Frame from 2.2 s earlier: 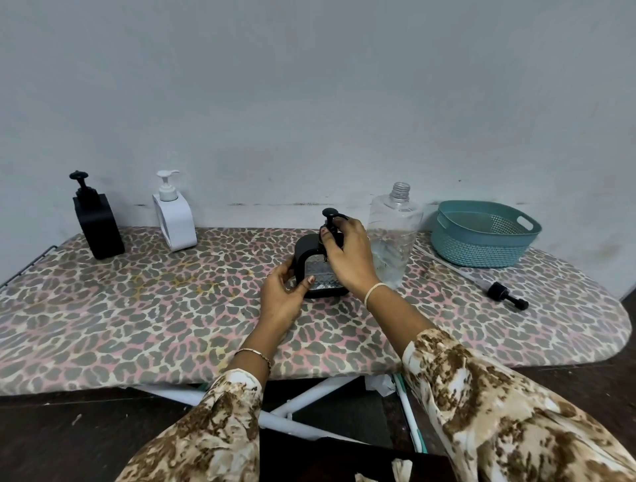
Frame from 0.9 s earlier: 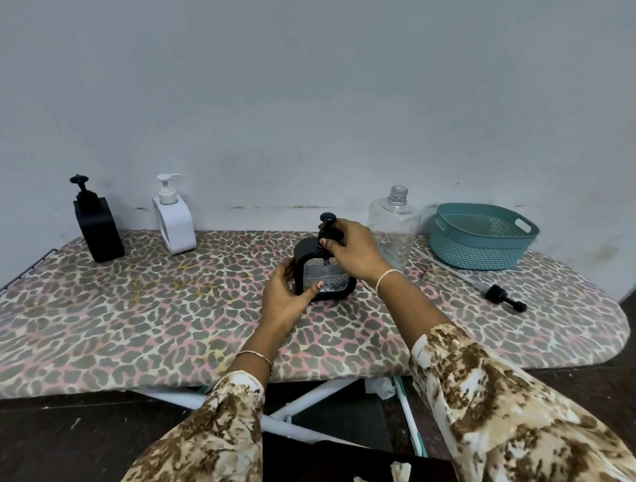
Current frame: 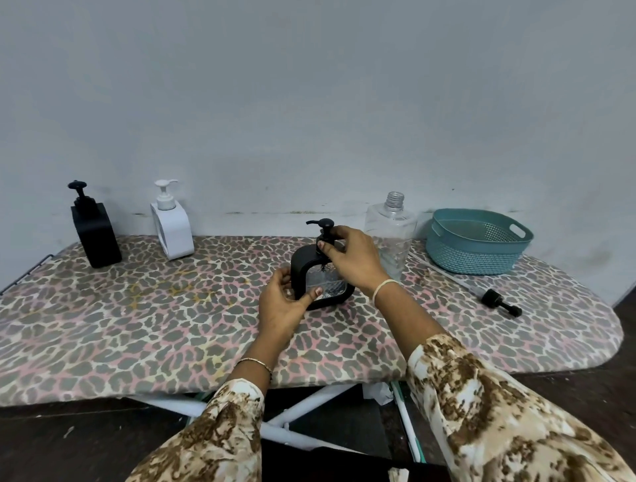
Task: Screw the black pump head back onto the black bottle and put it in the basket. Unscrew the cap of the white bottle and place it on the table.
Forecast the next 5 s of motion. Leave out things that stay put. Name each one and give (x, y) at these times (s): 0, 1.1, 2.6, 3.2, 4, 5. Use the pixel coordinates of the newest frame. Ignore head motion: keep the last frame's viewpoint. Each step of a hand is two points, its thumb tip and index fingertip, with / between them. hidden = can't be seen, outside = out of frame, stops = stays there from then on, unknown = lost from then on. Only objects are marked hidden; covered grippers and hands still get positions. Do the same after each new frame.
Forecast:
black square bottle with clear window: (321, 277) (316, 280) (487, 230) (495, 225) (491, 235) (495, 230)
black pump head: (325, 232) (328, 237) (513, 182) (512, 191) (510, 208) (506, 209)
left hand: (320, 291)/(294, 269) (335, 296)/(307, 276) (492, 265)/(470, 229) (479, 246)/(440, 212) (475, 251)/(447, 214) (294, 292)/(280, 276)
right hand: (321, 242)/(325, 232) (310, 250)/(338, 237) (491, 204)/(501, 198) (494, 208)/(507, 202) (496, 216)/(530, 213) (331, 305)/(334, 287)

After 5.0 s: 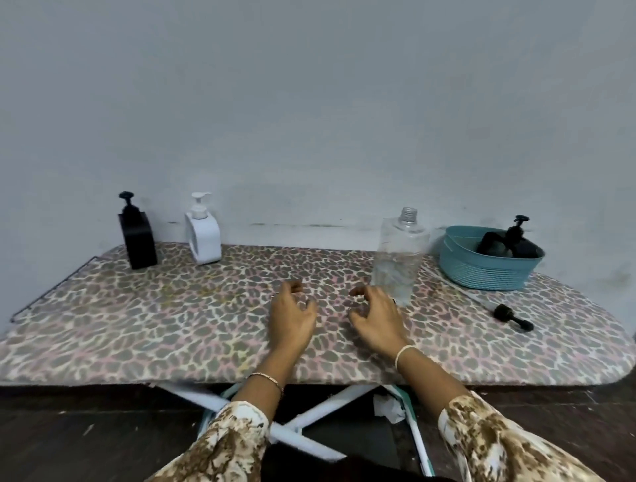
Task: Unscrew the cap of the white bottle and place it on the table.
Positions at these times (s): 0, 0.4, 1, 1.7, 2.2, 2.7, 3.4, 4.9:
white square bottle with clear window: (204, 238) (204, 238) (205, 230) (296, 269) (339, 289) (344, 291) (346, 291) (330, 283)
white pump head: (199, 205) (199, 205) (201, 205) (299, 231) (354, 247) (358, 252) (356, 251) (337, 244)
left hand: (313, 297)/(300, 282) (227, 261)/(199, 249) (225, 241)/(202, 229) (302, 281)/(291, 261) (350, 303)/(339, 278) (349, 306)/(337, 272) (345, 307)/(332, 276) (347, 298)/(319, 279)
right hand: (347, 311)/(350, 294) (294, 290)/(300, 274) (287, 278)/(295, 264) (313, 259)/(322, 245) (349, 249)/(351, 240) (344, 258)/(357, 253) (343, 264)/(354, 249) (335, 255)/(346, 250)

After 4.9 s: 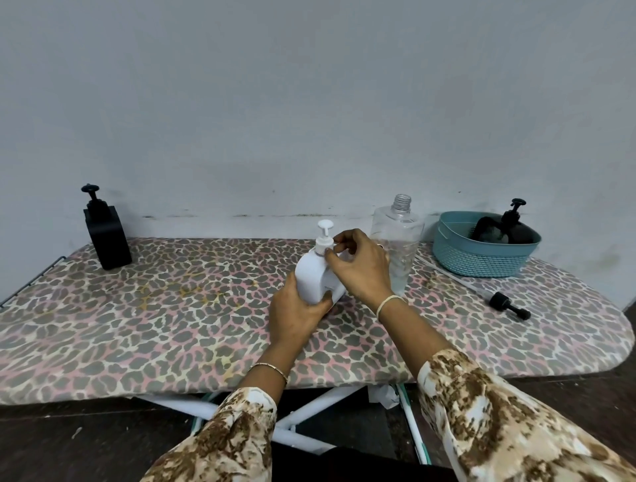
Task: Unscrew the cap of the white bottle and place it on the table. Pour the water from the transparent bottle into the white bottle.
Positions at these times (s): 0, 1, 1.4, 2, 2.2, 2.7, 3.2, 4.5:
white square bottle with clear window: (319, 278) (321, 278) (323, 278) (326, 276) (327, 275) (333, 269) stops
white pump head: (325, 238) (331, 237) (337, 233) (479, 229) (509, 252) (455, 283) (446, 290) (470, 289)
left hand: (338, 294)/(307, 274) (337, 297)/(307, 273) (338, 297)/(308, 273) (334, 295)/(307, 275) (334, 295)/(309, 278) (342, 287)/(319, 277) (348, 287)/(320, 277) (348, 284)/(322, 277)
right hand: (323, 249)/(335, 242) (318, 250)/(332, 244) (325, 244)/(335, 241) (462, 225)/(474, 220) (494, 248)/(509, 242) (443, 290)/(459, 283) (436, 297)/(450, 289) (375, 252)/(392, 221)

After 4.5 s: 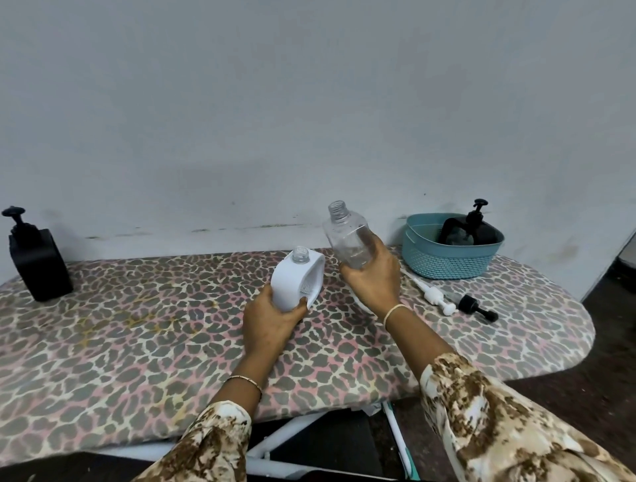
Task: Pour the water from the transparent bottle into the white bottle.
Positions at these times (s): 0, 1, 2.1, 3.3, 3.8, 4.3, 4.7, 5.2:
large transparent bottle: (356, 252) (370, 264) (369, 259) stops
right hand: (340, 264)/(355, 230) (371, 297)/(352, 241) (369, 268)/(345, 226) (368, 261)/(344, 226) stops

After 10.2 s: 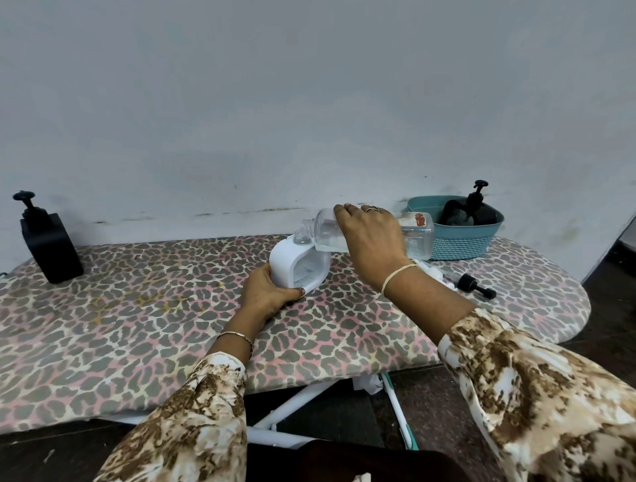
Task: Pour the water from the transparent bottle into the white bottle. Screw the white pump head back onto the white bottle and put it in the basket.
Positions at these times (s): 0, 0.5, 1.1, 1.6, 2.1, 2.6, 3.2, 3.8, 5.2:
white pump head: (435, 274) (435, 274) (435, 274) (435, 274) (435, 274) (435, 274) (451, 277) (516, 275) (269, 223)
large transparent bottle: (369, 233) (369, 233) (376, 246) (381, 238) (372, 237) stops
left hand: (308, 295)/(285, 274) (307, 295)/(285, 273) (306, 295)/(284, 267) (306, 293)/(284, 266) (305, 289)/(275, 261) (297, 277)/(279, 256) (294, 278)/(280, 260) (292, 281)/(281, 260) (298, 279)/(278, 249)
right hand: (364, 239)/(345, 212) (363, 238)/(344, 210) (370, 252)/(356, 221) (359, 238)/(385, 218) (351, 241)/(384, 225) (399, 284)/(415, 249) (432, 289)/(441, 267) (449, 227)/(461, 221) (300, 229)/(306, 213)

